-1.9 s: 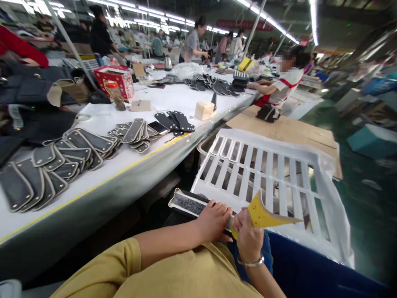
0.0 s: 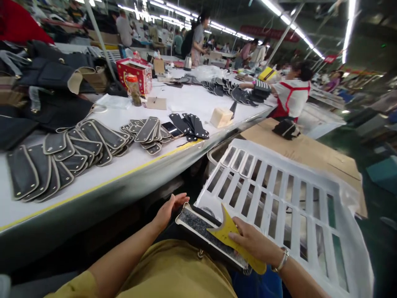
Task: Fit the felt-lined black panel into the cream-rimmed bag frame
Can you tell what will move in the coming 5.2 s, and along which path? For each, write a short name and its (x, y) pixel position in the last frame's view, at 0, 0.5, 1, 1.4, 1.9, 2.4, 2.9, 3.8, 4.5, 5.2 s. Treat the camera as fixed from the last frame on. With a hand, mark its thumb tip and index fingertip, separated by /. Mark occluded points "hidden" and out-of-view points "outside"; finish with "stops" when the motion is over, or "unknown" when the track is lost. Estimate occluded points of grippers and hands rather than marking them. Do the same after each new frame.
yellow forked plastic tool: (239, 243) (216, 207) (193, 196) (195, 199) (202, 206) (227, 220) (221, 281) hidden (194, 260) (170, 249)
left hand: (172, 195)/(185, 195) (173, 198)/(191, 204) (169, 197)/(189, 204) (177, 204)/(182, 209) (181, 202)/(190, 202) (186, 207)/(193, 206) (187, 207)/(191, 207) (170, 202)/(185, 202) (182, 232)/(189, 205) (174, 216)/(182, 203)
right hand: (228, 233)/(232, 233) (202, 198)/(209, 205) (178, 194)/(187, 196) (180, 197)/(188, 200) (188, 199)/(194, 205) (211, 205)/(219, 214) (212, 253)/(211, 252) unknown

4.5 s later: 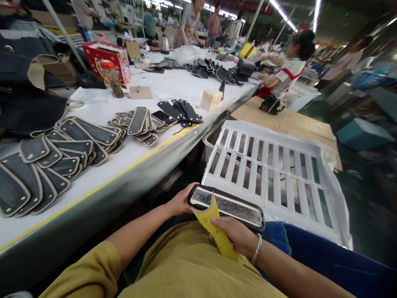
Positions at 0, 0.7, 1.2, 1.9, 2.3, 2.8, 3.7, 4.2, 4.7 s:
yellow forked plastic tool: (217, 232) (192, 228) (185, 221) (188, 219) (189, 221) (190, 223) (225, 222) (201, 177) (198, 178)
left hand: (200, 211)/(201, 186) (188, 199)/(193, 187) (181, 184)/(195, 185) (186, 184)/(196, 186) (191, 184)/(200, 188) (193, 184)/(199, 199) (184, 191)/(193, 188) (190, 196)/(193, 187) (189, 197)/(192, 188)
right hand: (210, 218)/(209, 230) (190, 213)/(186, 229) (185, 210)/(181, 219) (188, 210)/(183, 220) (190, 211)/(184, 220) (191, 211)/(186, 220) (220, 206)/(218, 210) (193, 174)/(195, 175) (190, 175)/(191, 175)

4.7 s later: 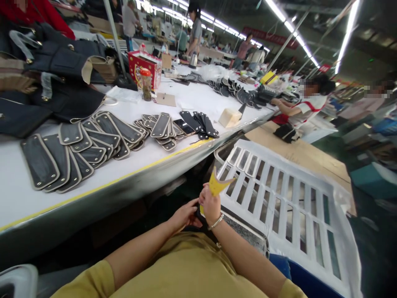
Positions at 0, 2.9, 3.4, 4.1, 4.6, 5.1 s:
yellow forked plastic tool: (212, 191) (214, 202) (263, 206) (233, 184) (228, 185) (212, 187)
left hand: (199, 207)/(202, 198) (206, 215)/(203, 198) (205, 218)/(207, 195) (207, 211)/(206, 193) (203, 202)/(205, 196) (206, 201)/(210, 197)
right hand: (206, 186)/(205, 186) (204, 199)/(204, 195) (252, 195)/(245, 198) (229, 174)/(222, 180) (218, 179)/(213, 185) (205, 181)/(204, 187)

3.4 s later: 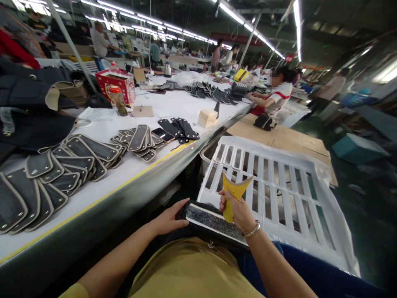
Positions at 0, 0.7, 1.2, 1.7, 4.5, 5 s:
yellow forked plastic tool: (232, 199) (205, 184) (200, 187) (186, 192) hidden (254, 209)
left hand: (187, 223)/(189, 199) (188, 217)/(187, 198) (184, 208)/(188, 201) (187, 206)/(192, 201) (131, 147)/(140, 145) unknown
right hand: (225, 190)/(221, 194) (202, 175)/(198, 182) (192, 182)/(190, 189) (179, 187)/(181, 193) unknown

